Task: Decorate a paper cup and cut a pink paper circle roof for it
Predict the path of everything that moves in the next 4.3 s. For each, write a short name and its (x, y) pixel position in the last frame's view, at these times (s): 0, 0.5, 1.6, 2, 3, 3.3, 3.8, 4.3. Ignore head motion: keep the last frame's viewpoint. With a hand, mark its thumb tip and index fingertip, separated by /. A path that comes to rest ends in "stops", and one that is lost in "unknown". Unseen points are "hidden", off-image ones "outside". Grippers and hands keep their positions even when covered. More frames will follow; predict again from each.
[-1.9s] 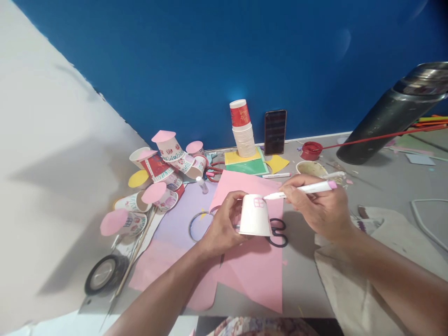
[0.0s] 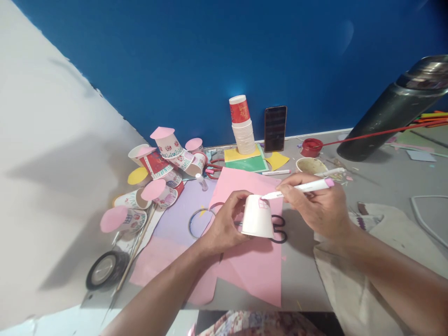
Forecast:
white paper cup with drawings: (258, 217) (258, 217) (254, 212) (233, 214) (251, 217) (255, 231) (256, 200) (245, 194)
white marker with pink end: (298, 189) (299, 190) (310, 181) (281, 196) (267, 197) (257, 210) (270, 186) (301, 198)
left hand: (265, 239)/(252, 198) (266, 240)/(251, 199) (260, 234)/(248, 195) (222, 190)/(256, 216) (234, 194)/(268, 223) (241, 200)/(269, 240) (267, 230)/(248, 186) (247, 214)/(234, 181)
right hand: (283, 185)/(281, 196) (284, 187)/(281, 196) (291, 177)/(288, 186) (267, 206)/(264, 194) (263, 230)/(248, 192) (268, 246)/(238, 211) (258, 220)/(256, 176) (280, 199)/(273, 196)

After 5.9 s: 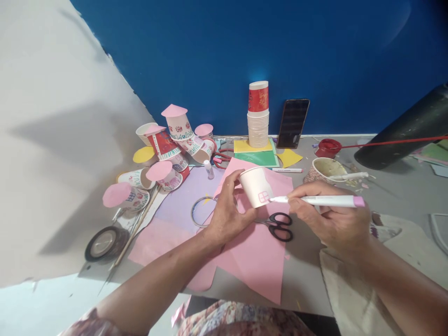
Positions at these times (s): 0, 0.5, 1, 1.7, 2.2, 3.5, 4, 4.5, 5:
white marker with pink end: (317, 201) (316, 202) (319, 197) (311, 205) (307, 206) (311, 202) (320, 196) stops
left hand: (256, 208)/(246, 173) (260, 208)/(246, 173) (258, 208)/(247, 174) (267, 210)/(250, 176) (270, 213)/(253, 177) (272, 214)/(254, 178) (270, 214)/(253, 178) (270, 214)/(255, 179) (266, 215)/(254, 179)
right hand: (291, 198)/(290, 203) (291, 198)/(289, 204) (295, 194)/(293, 201) (286, 200)/(285, 208) (283, 203)/(281, 211) (284, 199)/(282, 205) (295, 192)/(293, 199) (296, 193)/(296, 202) (296, 192)/(297, 201)

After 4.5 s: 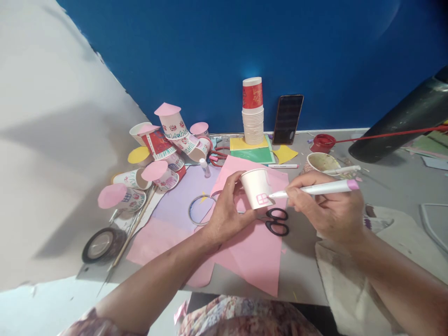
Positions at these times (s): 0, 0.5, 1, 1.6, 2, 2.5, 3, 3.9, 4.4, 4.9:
white paper cup with drawings: (257, 189) (257, 188) (256, 188) (257, 189) (256, 188) (255, 187) (245, 175) (245, 177) (243, 179) (253, 187)
white marker with pink end: (314, 189) (313, 189) (314, 190) (314, 187) (322, 185) (322, 170) (276, 180) (270, 181) (280, 183) (278, 172)
left hand: (265, 209)/(250, 176) (261, 211)/(249, 176) (260, 210)/(249, 176) (259, 211)/(250, 176) (267, 209)/(251, 176) (263, 208)/(246, 174) (250, 188)/(234, 166) (251, 192)/(237, 165) (239, 197)/(240, 169) (254, 206)/(248, 174)
right hand: (289, 188)/(290, 197) (289, 187)/(290, 195) (291, 189)/(290, 199) (289, 187)/(289, 195) (296, 182)/(294, 191) (298, 168)/(294, 169) (274, 186)/(263, 172) (276, 193)/(259, 175) (270, 182)/(263, 173) (264, 206)/(265, 162)

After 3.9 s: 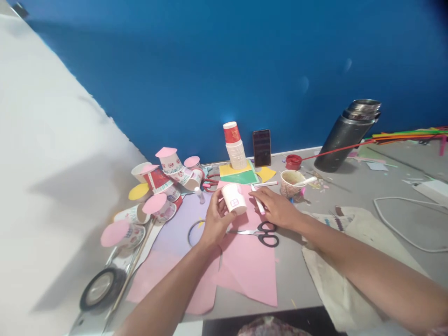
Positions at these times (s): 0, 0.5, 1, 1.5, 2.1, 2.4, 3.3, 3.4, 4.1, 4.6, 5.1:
white paper cup with drawings: (234, 199) (233, 200) (242, 206) (243, 208) (244, 226) (249, 212) (220, 191) (222, 192) (223, 194) stops
white marker with pink end: (258, 200) (263, 200) (258, 191) (257, 196) (250, 203) (259, 198) (252, 203) (250, 206) (254, 222) stops
left hand: (241, 211)/(227, 190) (232, 216)/(230, 192) (244, 222)/(236, 196) (240, 218)/(232, 191) (239, 207)/(259, 228) (245, 218)/(241, 194) (225, 204)/(208, 186) (226, 205)/(210, 187) (228, 206)/(210, 187) (228, 206)/(212, 187) (230, 207)/(215, 189)
right hand: (264, 210)/(248, 196) (256, 200)/(249, 194) (252, 221)/(249, 184) (251, 221)/(246, 190) (255, 249)/(239, 200) (253, 232)/(243, 194) (255, 221)/(251, 220) (256, 222)/(251, 222) (276, 181)/(274, 189) (283, 205)/(277, 207) (288, 196)/(292, 203)

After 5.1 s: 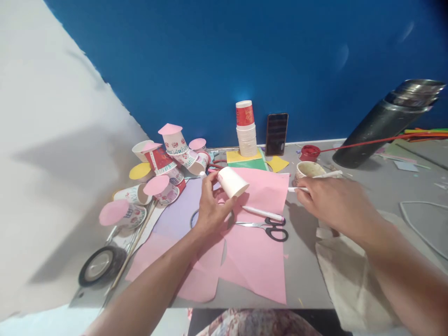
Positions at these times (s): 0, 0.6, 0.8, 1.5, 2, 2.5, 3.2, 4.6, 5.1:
white paper cup with drawings: (233, 183) (242, 189) (243, 194) (242, 199) (244, 205) (244, 207) (245, 207) (248, 202) (248, 200)
white marker with green end: (300, 189) (289, 181) (286, 195) (287, 204) (280, 213) (274, 217) (278, 217) (288, 210) (294, 207)
left hand: (238, 194)/(222, 174) (244, 206)/(233, 177) (251, 211)/(239, 182) (254, 216)/(239, 179) (258, 219)/(246, 186) (258, 221)/(246, 185) (261, 223)/(246, 183) (260, 224)/(244, 182) (258, 223)/(242, 181)
right hand: (304, 189)/(307, 196) (294, 175)/(285, 179) (273, 195)/(281, 198) (272, 206)/(270, 206) (265, 217)/(263, 216) (261, 219)/(259, 220) (263, 218)/(264, 222) (272, 212)/(272, 216) (277, 207)/(277, 214)

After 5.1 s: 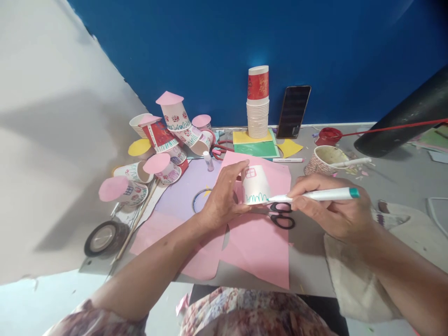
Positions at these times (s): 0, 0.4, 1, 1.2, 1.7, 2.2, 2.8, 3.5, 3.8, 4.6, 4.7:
white paper cup with drawings: (255, 185) (256, 184) (263, 189) (264, 190) (260, 190) (259, 189) (260, 187) (260, 186) stops
white marker with green end: (314, 196) (319, 191) (289, 176) (286, 177) (319, 203) (311, 207) (316, 203) (324, 198) (330, 195) (340, 177) (331, 174)
left hand: (265, 210)/(250, 163) (264, 209)/(248, 162) (270, 223)/(252, 163) (271, 224)/(261, 166) (262, 211)/(260, 172) (264, 211)/(259, 173) (267, 212)/(257, 172) (268, 212)/(252, 173) (268, 214)/(250, 173) (268, 213)/(248, 168) (269, 215)/(250, 169)
right hand: (291, 195)/(290, 202) (296, 192)/(295, 201) (269, 211)/(270, 165) (270, 208)/(269, 168) (292, 205)/(285, 199) (286, 208)/(283, 211) (290, 204)/(288, 211) (297, 199)/(294, 205) (298, 197)/(297, 201) (315, 179)/(305, 180) (307, 180)/(297, 169)

